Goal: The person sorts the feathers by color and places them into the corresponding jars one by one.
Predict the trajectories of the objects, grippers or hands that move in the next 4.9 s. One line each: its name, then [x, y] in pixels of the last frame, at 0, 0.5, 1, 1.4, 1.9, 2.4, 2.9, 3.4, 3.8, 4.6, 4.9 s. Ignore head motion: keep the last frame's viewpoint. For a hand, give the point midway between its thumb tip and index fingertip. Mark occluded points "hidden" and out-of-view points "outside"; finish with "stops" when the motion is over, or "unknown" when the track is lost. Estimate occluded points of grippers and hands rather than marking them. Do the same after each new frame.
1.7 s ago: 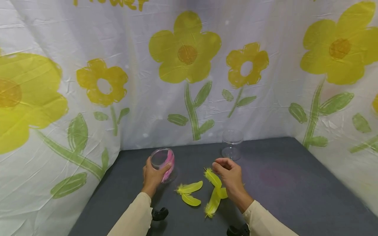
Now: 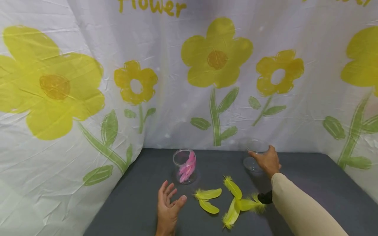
clear plastic jar: [256, 157] [275, 168] [289, 187] [288, 198] [287, 200] [287, 200] [287, 201] [286, 202] [283, 205] [276, 208] [277, 208]
yellow feather: [250, 205] [250, 205] [250, 205] [250, 205] [250, 205] [250, 205] [252, 204] [248, 203] [250, 192] [275, 195] [277, 203]
right hand: [256, 148] [277, 160] [293, 180] [292, 191] [291, 193] [291, 193] [290, 194] [289, 195] [287, 197] [280, 200] [280, 200]

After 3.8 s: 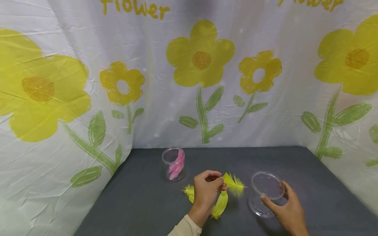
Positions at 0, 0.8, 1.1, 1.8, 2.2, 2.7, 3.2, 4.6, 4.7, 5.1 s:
clear plastic jar: [265, 194] [259, 198] stops
yellow feather: [234, 184] [257, 185] [259, 193] [250, 201] stops
yellow feather: [190, 190] [190, 190] [190, 190] [190, 190] [190, 190] [190, 190] [196, 189] [233, 170] [240, 174] [254, 182]
left hand: [220, 177] [241, 177] [248, 182] [233, 173] [192, 167] [175, 181] [177, 188] [213, 165] [219, 167] [234, 174]
right hand: [269, 187] [262, 191] stops

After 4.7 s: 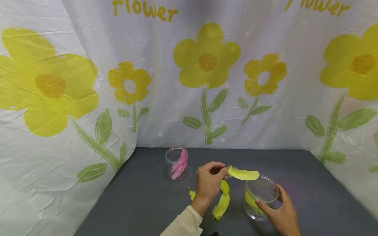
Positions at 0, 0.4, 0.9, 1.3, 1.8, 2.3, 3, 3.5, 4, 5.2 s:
yellow feather: [243, 174] [257, 184] [263, 191] [262, 192] [253, 202] hidden hidden hidden hidden hidden
yellow feather: [193, 195] [193, 195] [193, 195] [193, 195] [193, 195] [193, 195] [193, 195] [193, 195] [202, 197] [226, 177]
left hand: [223, 168] [237, 174] [245, 179] [246, 182] [242, 180] [220, 168] [188, 176] [186, 181] [185, 186] [204, 168]

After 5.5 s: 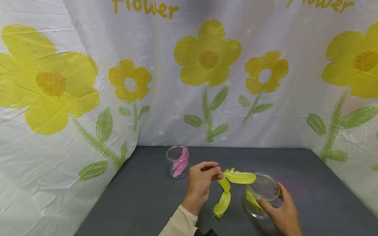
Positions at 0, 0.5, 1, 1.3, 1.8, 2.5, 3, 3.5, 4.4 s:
yellow feather: [240, 177] [252, 181] [260, 186] [264, 187] [265, 190] [256, 203] [256, 203] hidden hidden
left hand: [217, 166] [230, 170] [239, 175] [244, 177] [247, 181] [248, 181] [237, 178] [210, 189] [211, 214]

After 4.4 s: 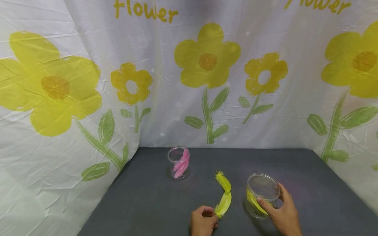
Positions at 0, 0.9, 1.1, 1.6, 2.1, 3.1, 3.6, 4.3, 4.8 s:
yellow feather: [223, 205] [223, 204] [220, 196] [230, 182] [246, 177] [265, 187] [266, 190] [264, 191] [258, 202]
left hand: [212, 214] [205, 202] [203, 194] [209, 177] [223, 167] [246, 174] [250, 179] stops

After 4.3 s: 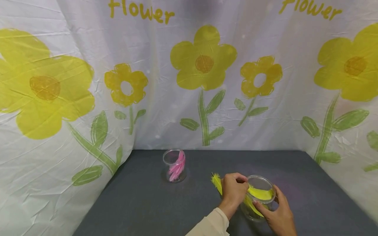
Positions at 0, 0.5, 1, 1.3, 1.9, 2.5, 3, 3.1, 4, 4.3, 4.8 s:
yellow feather: [260, 193] [254, 205] hidden hidden hidden hidden hidden hidden hidden hidden hidden
yellow feather: [217, 183] [217, 183] [217, 183] [217, 183] [217, 183] [223, 185] [220, 185] [220, 185] [221, 177] [231, 171] [251, 177]
left hand: [244, 182] [245, 182] [225, 165] [209, 158] [207, 165] [208, 172] [202, 178] [200, 179] [195, 170] [201, 167] [222, 168]

